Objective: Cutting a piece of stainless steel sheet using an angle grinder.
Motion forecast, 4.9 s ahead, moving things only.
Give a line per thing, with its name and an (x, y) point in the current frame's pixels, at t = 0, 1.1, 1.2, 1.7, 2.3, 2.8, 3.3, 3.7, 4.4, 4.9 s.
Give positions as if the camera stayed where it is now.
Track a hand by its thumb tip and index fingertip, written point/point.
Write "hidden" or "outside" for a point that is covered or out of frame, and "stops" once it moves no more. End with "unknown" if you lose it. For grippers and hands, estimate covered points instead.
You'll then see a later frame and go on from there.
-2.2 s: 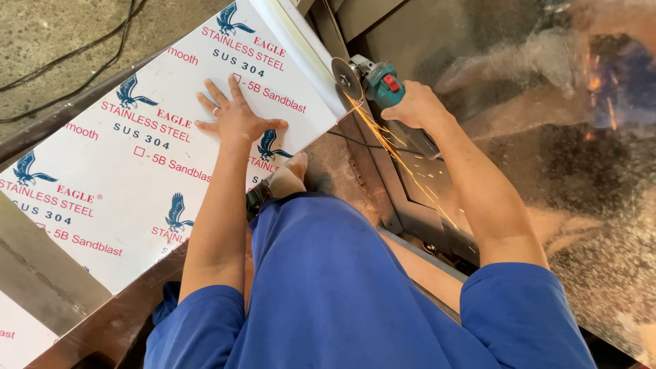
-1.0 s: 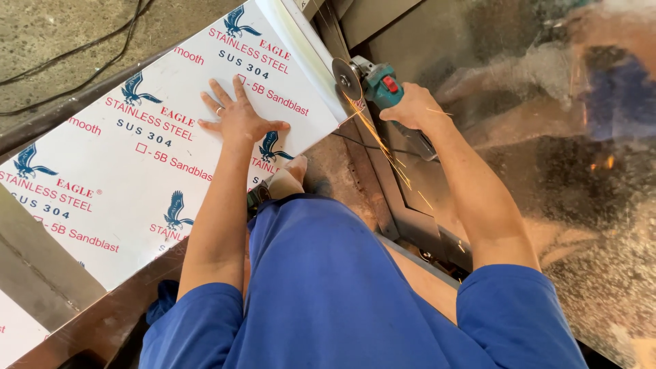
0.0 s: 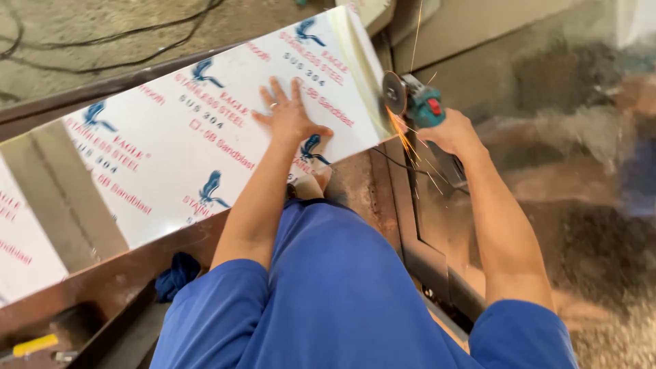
teal angle grinder: (427, 110) (440, 124) (440, 121) (449, 120) (436, 115) (435, 115) (433, 115) (433, 115) (430, 106) (431, 110)
left hand: (330, 138)/(290, 78) (326, 136)/(291, 77) (329, 136)/(293, 77) (326, 124)/(289, 60) (323, 111)/(282, 47) stops
right hand: (420, 136)/(433, 127) (456, 98)/(438, 121) (449, 108)/(440, 124) (440, 142)/(456, 130) (428, 138)/(445, 126) (426, 139)/(442, 127) stops

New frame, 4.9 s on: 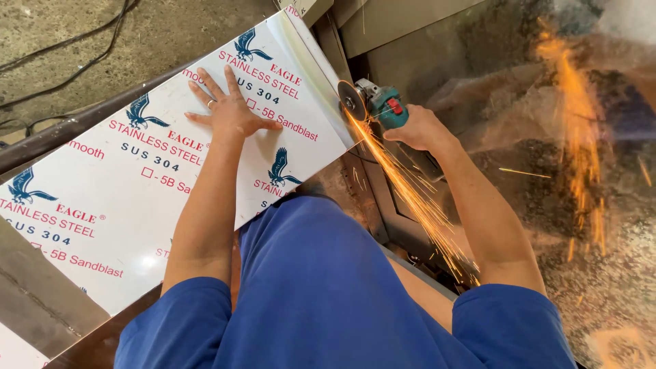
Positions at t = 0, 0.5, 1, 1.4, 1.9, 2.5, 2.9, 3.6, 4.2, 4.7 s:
teal angle grinder: (391, 110) (385, 101) (385, 100) (388, 106) (382, 97) (384, 99) (384, 102) (379, 91) (382, 95) (370, 78)
right hand: (387, 138)/(401, 120) (382, 128)/(397, 113) (382, 128)/(396, 113) (385, 134)/(400, 117) (379, 124)/(394, 108) (380, 126)/(394, 112) (382, 129)/(396, 113) (376, 117)/(391, 104) (378, 122)/(393, 109) (368, 105)/(382, 93)

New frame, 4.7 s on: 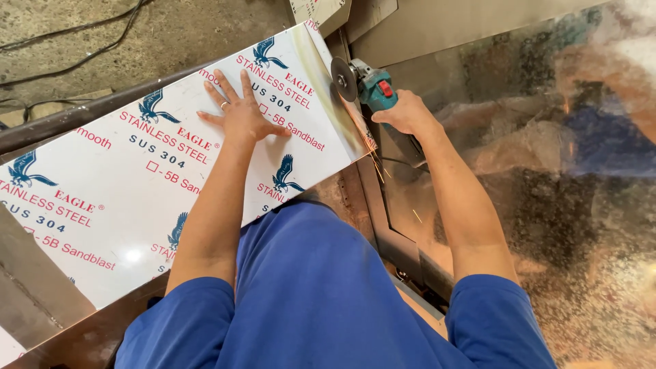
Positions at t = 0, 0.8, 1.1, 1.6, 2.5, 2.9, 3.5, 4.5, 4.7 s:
teal angle grinder: (380, 93) (388, 113) (381, 98) (382, 99) (377, 88) (382, 97) (374, 84) (378, 89) (373, 81)
right hand: (376, 119)/(390, 109) (384, 138)/(398, 126) (378, 124)/(391, 113) (378, 125)/(392, 114) (373, 115)/(386, 105) (379, 123)/(391, 113) (370, 111)/(384, 101) (374, 115)/(388, 105) (370, 108)/(384, 98)

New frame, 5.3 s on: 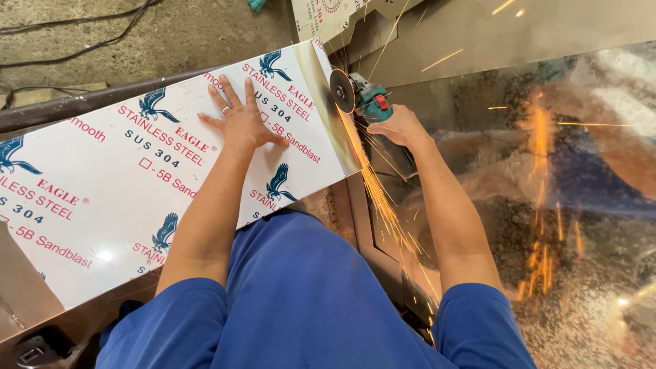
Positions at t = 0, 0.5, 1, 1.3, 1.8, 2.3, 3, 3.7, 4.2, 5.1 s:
teal angle grinder: (376, 107) (374, 100) (372, 95) (375, 101) (371, 94) (371, 93) (368, 86) (369, 89) (365, 81) (365, 80)
right hand: (371, 130)/(384, 122) (368, 125)/(382, 118) (366, 120)/(380, 114) (369, 125)/(382, 117) (367, 119)/(380, 113) (366, 117)/(380, 111) (364, 112)/(377, 106) (365, 114)/(377, 110) (361, 106)/(375, 101) (361, 106)/(375, 100)

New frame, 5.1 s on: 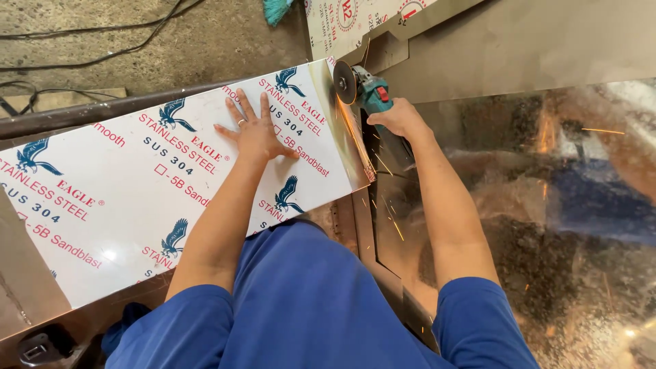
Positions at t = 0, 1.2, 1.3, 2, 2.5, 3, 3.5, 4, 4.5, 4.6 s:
teal angle grinder: (376, 97) (373, 89) (373, 89) (374, 93) (373, 86) (373, 90) (370, 79) (370, 81) (368, 74) (368, 74)
right hand: (371, 122)/(385, 117) (369, 114)/(383, 110) (368, 113)/(382, 109) (370, 118)/(384, 114) (367, 110)/(382, 106) (369, 114)/(383, 112) (365, 103)/(380, 99) (366, 107)/(381, 102) (363, 100)/(378, 97) (363, 100)/(378, 97)

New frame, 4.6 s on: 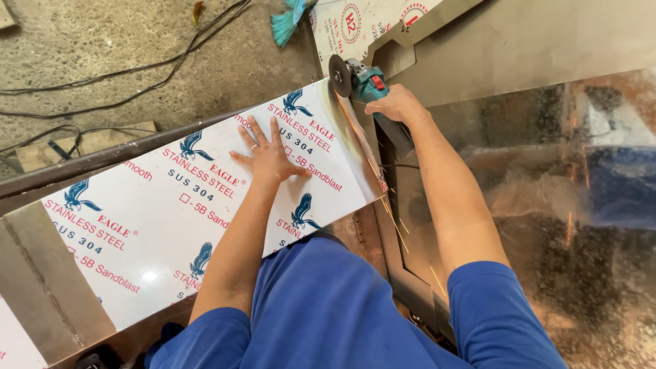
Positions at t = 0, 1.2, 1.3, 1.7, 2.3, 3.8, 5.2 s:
teal angle grinder: (372, 87) (371, 84) (371, 84) (372, 85) (371, 82) (455, 127) outside
left hand: (310, 179)/(271, 119) (310, 180)/(272, 118) (310, 180)/(272, 118) (310, 180)/(272, 119) (310, 179)/(271, 118) (313, 185)/(268, 142) (301, 137)/(263, 137)
right hand: (369, 113)/(385, 108) (368, 109)/(385, 104) (368, 109)/(385, 104) (369, 111)/(385, 107) (369, 108)/(386, 103) (443, 145)/(449, 136) outside

